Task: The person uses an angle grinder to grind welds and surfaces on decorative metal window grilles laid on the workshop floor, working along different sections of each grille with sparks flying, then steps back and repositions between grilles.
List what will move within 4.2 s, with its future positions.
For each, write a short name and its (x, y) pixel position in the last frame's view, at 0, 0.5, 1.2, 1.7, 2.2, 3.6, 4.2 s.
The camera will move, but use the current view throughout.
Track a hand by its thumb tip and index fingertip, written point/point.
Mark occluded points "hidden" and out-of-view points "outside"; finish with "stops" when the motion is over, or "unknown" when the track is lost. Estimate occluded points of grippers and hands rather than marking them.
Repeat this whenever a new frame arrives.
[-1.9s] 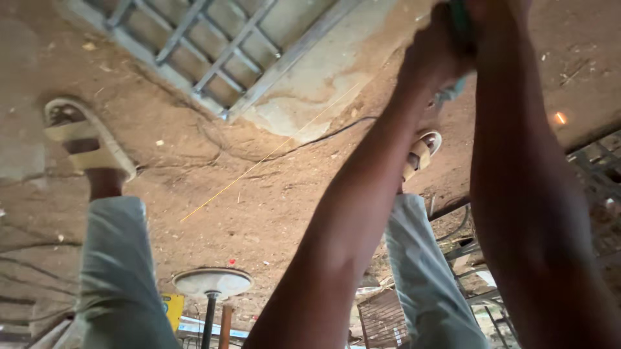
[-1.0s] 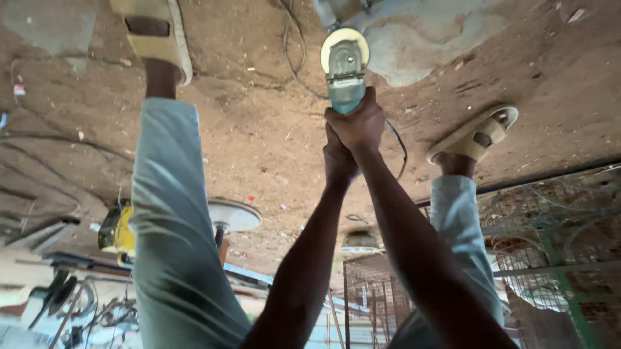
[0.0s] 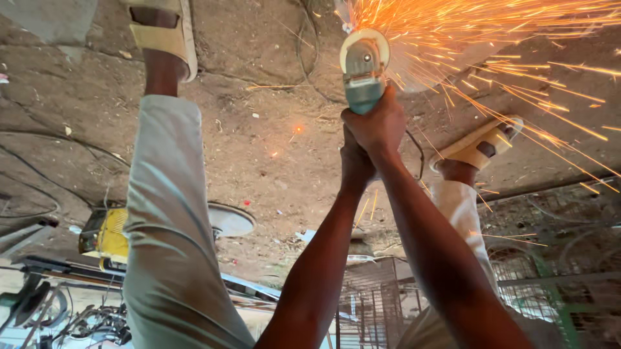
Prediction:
teal angle grinder: (364, 92) (366, 91) (359, 88) (373, 82) (373, 92) (382, 50) (379, 38)
left hand: (393, 143)/(358, 115) (396, 139)/(360, 115) (397, 126)/(369, 102) (405, 128)/(371, 101) (405, 134)/(372, 108) (393, 95)/(384, 78) (400, 93)/(394, 68)
right hand: (348, 111)/(377, 95) (351, 110)/(379, 92) (352, 102)/(377, 80) (359, 101)/(387, 82) (359, 109)/(386, 87) (360, 62)/(395, 46) (356, 52)/(393, 35)

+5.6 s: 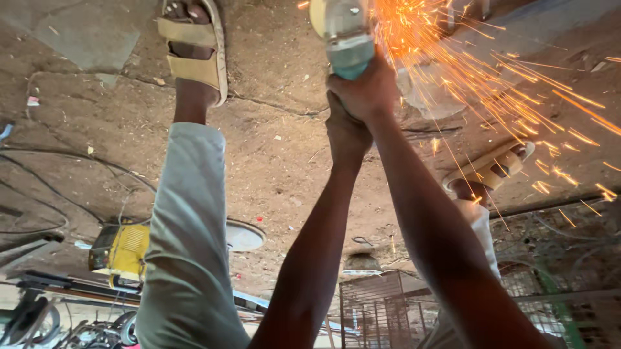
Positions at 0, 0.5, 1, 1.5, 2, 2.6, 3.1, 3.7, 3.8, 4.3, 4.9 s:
teal angle grinder: (350, 54) (358, 52) (361, 47) (344, 3) (347, 3) (346, 3) (341, 12) outside outside outside outside
left hand: (380, 106)/(342, 81) (383, 108)/(345, 83) (389, 107)/(350, 80) (391, 70)/(343, 47) (389, 70)/(341, 47) (384, 73)/(338, 50) (378, 79)/(334, 57) (377, 68)/(327, 43) (379, 57)/(326, 24) (383, 45)/(326, 7) (392, 45)/(343, 7)
right hand: (336, 72)/(362, 49) (341, 72)/(358, 59) (341, 68)/(367, 44) (333, 26)/outside (333, 28)/(351, 5) (331, 32)/(351, 19) (325, 39)/(344, 23) (315, 22)/outside (317, 8)/outside outside outside

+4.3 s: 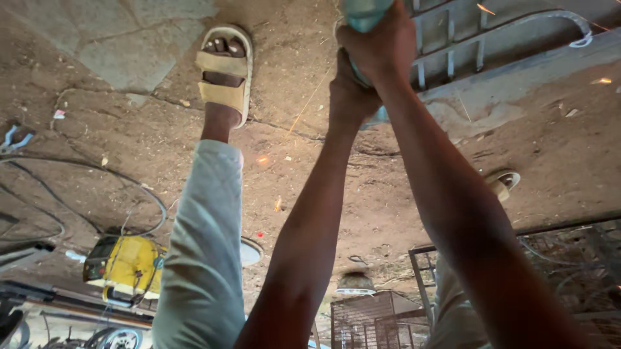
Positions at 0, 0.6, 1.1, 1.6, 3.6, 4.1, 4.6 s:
teal angle grinder: (365, 12) (374, 5) outside (378, 8) outside outside (550, 30)
left hand: (394, 85)/(345, 49) (402, 86)/(359, 49) (407, 85)/(365, 46) (405, 85)/(361, 45) (596, 14)/outside (593, 3)/outside (582, 49)/outside
right hand: (346, 37)/(378, 10) (355, 31)/(389, 12) (360, 26)/(391, 13) (359, 31)/(393, 15) unknown

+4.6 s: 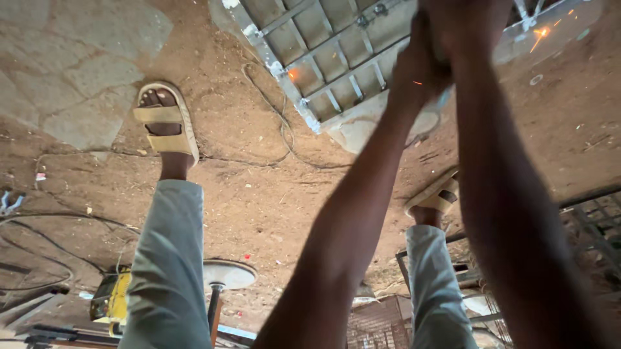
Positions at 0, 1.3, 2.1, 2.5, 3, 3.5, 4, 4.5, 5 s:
teal angle grinder: (439, 44) (400, 64) (380, 77) (381, 69) (375, 77) (384, 67) (395, 71) (426, 54) (410, 64)
left hand: (466, 58)/(422, 10) (425, 118)/(384, 88) (404, 133)/(363, 101) (403, 127)/(365, 91) (398, 134)/(357, 96) (402, 131)/(366, 97) (410, 133)/(370, 92) (431, 125)/(393, 84) (433, 125)/(389, 88)
right hand: outside (383, 79)/(411, 55) (363, 89)/(387, 76) (359, 92)/(384, 76) (357, 92)/(380, 79) (364, 88)/(388, 78) (371, 82)/(397, 68) (400, 72)/(425, 61) (388, 79)/(416, 58)

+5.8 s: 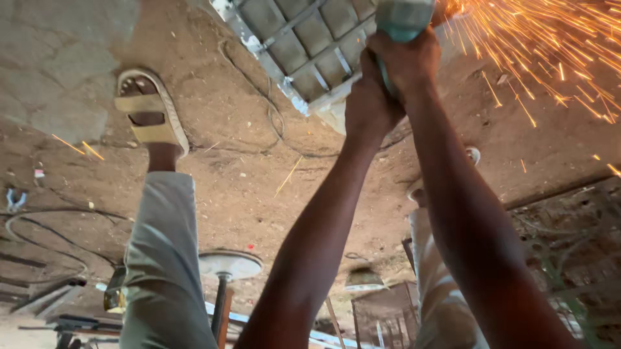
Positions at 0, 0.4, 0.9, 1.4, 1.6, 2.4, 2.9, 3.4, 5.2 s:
teal angle grinder: (403, 17) (396, 21) (397, 17) (388, 30) (399, 16) (358, 47) (361, 48) (377, 70) outside
left hand: (410, 96)/(365, 52) (412, 93)/(365, 51) (404, 94)/(361, 52) (404, 101)/(356, 55) (409, 85)/(367, 44) (393, 109)/(345, 79) (392, 115)/(348, 81) (408, 129)/(373, 102) (515, 27)/(453, 25)
right hand: (376, 42)/(390, 37) (367, 42)/(381, 32) (367, 37)/(376, 37) (361, 45)/(381, 31) (369, 33)/(385, 30) (340, 75)/(373, 56) (344, 76)/(372, 58) (358, 91)/(391, 75) (481, 8)/outside

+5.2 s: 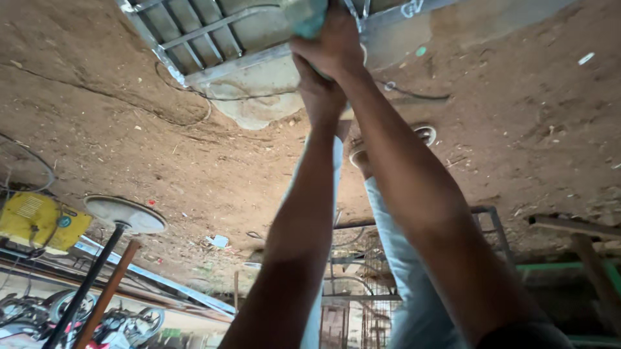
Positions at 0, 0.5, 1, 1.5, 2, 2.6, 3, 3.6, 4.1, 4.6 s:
teal angle grinder: (307, 15) (302, 8) (299, 1) (472, 31) (570, 35) (570, 27) (585, 13) (619, 12) (617, 5) (620, 2)
left hand: (347, 62)/(305, 45) (344, 52)/(299, 34) (341, 49)/(291, 28) (464, 105)/(427, 55) (558, 112)/(517, 60) (587, 91)/(532, 51) (595, 85)/(540, 39) (609, 88)/(567, 35) (615, 83)/(566, 33) (614, 80)/(562, 33)
right hand: (280, 34)/outside (278, 20)/outside unknown

